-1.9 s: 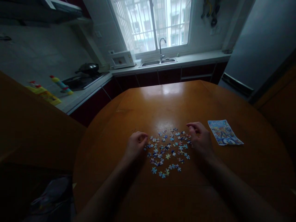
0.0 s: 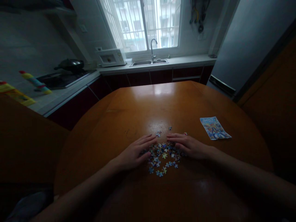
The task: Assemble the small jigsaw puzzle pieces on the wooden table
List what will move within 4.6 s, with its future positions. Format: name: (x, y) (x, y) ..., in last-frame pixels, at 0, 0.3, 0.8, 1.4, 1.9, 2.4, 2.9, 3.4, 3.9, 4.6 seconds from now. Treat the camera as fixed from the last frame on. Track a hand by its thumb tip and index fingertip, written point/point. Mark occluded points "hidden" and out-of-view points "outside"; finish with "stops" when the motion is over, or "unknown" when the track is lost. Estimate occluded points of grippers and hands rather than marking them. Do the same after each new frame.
pile of jigsaw pieces: (163, 155) (163, 155) (166, 162) (164, 161) stops
light blue jigsaw piece: hidden hidden hidden hidden hidden (143, 150) (139, 148) (139, 148) (138, 148) (143, 141)
left hand: (152, 154)/(158, 140) (158, 144)/(164, 134) (151, 166)/(158, 147) (152, 132)/(154, 131) (145, 154)/(143, 150) (141, 155)/(140, 154) (133, 145)/(139, 148) (139, 149)/(142, 149) (140, 146)/(139, 146) (143, 142)/(143, 142)
right hand: (175, 145)/(165, 139) (172, 136)/(165, 130) (184, 156)/(176, 144) (174, 137)/(174, 139) (179, 137)/(180, 139) (180, 132)/(180, 136) stops

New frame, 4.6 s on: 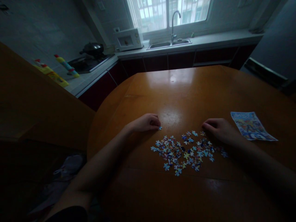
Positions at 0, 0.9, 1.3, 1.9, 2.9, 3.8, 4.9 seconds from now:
light blue jigsaw piece: (160, 128) (167, 124) stops
left hand: (160, 129)/(160, 129) (167, 125)/(167, 124) (168, 125)/(168, 124) (169, 126)/(169, 125) (169, 125)/(169, 124) (169, 126)/(169, 124) (151, 142)/(153, 143)
right hand: (203, 124)/(202, 128) (203, 124)/(202, 129) (203, 124)/(202, 128) (201, 128)/(200, 128) (199, 130)/(197, 131) (196, 132)/(195, 131) (200, 126)/(201, 129)

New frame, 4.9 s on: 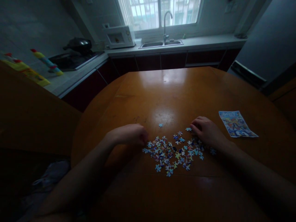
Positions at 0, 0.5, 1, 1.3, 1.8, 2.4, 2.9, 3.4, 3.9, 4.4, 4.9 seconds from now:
blue jigsaw piece: (145, 150) (147, 151) (156, 136) (172, 135) (175, 138) (175, 134) (179, 129) (183, 124) (170, 125) stops
left hand: (143, 144)/(145, 144) (143, 150)/(142, 151) (156, 141)/(155, 141) (171, 135)/(168, 134) (174, 140)/(171, 138) (173, 137)/(173, 138) (162, 126)/(162, 123) (165, 127)/(165, 126) stops
right hand: (191, 125)/(192, 129) (193, 125)/(192, 128) (192, 126)/(191, 128) (182, 136)/(178, 133) (177, 143)/(175, 144) (179, 137)/(177, 137) (175, 147)/(177, 149) (184, 125)/(183, 127) (171, 124)/(169, 126) stops

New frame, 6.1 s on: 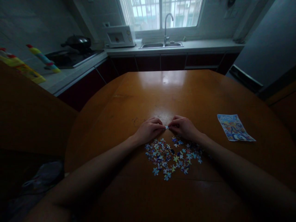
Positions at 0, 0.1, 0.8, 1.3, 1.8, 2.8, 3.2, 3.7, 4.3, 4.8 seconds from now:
right hand: (170, 128)/(169, 129) (170, 128)/(168, 129) (181, 112)/(180, 114) (183, 110)/(183, 112) (182, 110)/(183, 112) (173, 123)/(173, 122) (171, 126)/(172, 126) (170, 126)/(169, 126) (169, 127)/(169, 127) (180, 124)/(177, 122)

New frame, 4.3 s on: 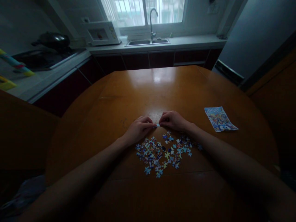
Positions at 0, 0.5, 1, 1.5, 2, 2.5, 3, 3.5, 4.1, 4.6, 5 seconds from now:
pale blue patterned jigsaw piece: hidden hidden hidden hidden (178, 141) (172, 131) (162, 124) stops
right hand: (160, 124)/(160, 125) (169, 121)/(166, 119) (182, 151)/(178, 152) (184, 151)/(180, 152) (184, 152)/(181, 151) (173, 132)/(171, 134) (164, 124)/(162, 125) (163, 123)/(161, 125) (163, 125)/(162, 127) (164, 124)/(162, 124) (162, 126)/(161, 127)

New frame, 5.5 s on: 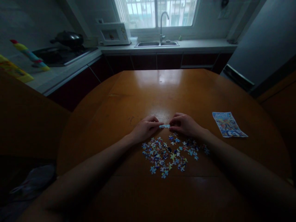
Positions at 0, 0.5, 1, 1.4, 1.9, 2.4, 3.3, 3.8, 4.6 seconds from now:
left hand: (160, 127)/(165, 125) (158, 126)/(160, 126) (158, 125)/(159, 126) (159, 126)/(159, 126) (157, 122)/(158, 125) (157, 121)/(157, 124) (157, 121)/(156, 125) (157, 121)/(156, 125) (160, 129)/(167, 124)
right hand: (170, 128)/(171, 127) (170, 127)/(170, 127) (171, 126)/(170, 126) (170, 125)/(169, 126) (175, 114)/(174, 117) (178, 109)/(177, 112) (185, 106)/(184, 108) (188, 123)/(186, 125) (187, 130)/(182, 131)

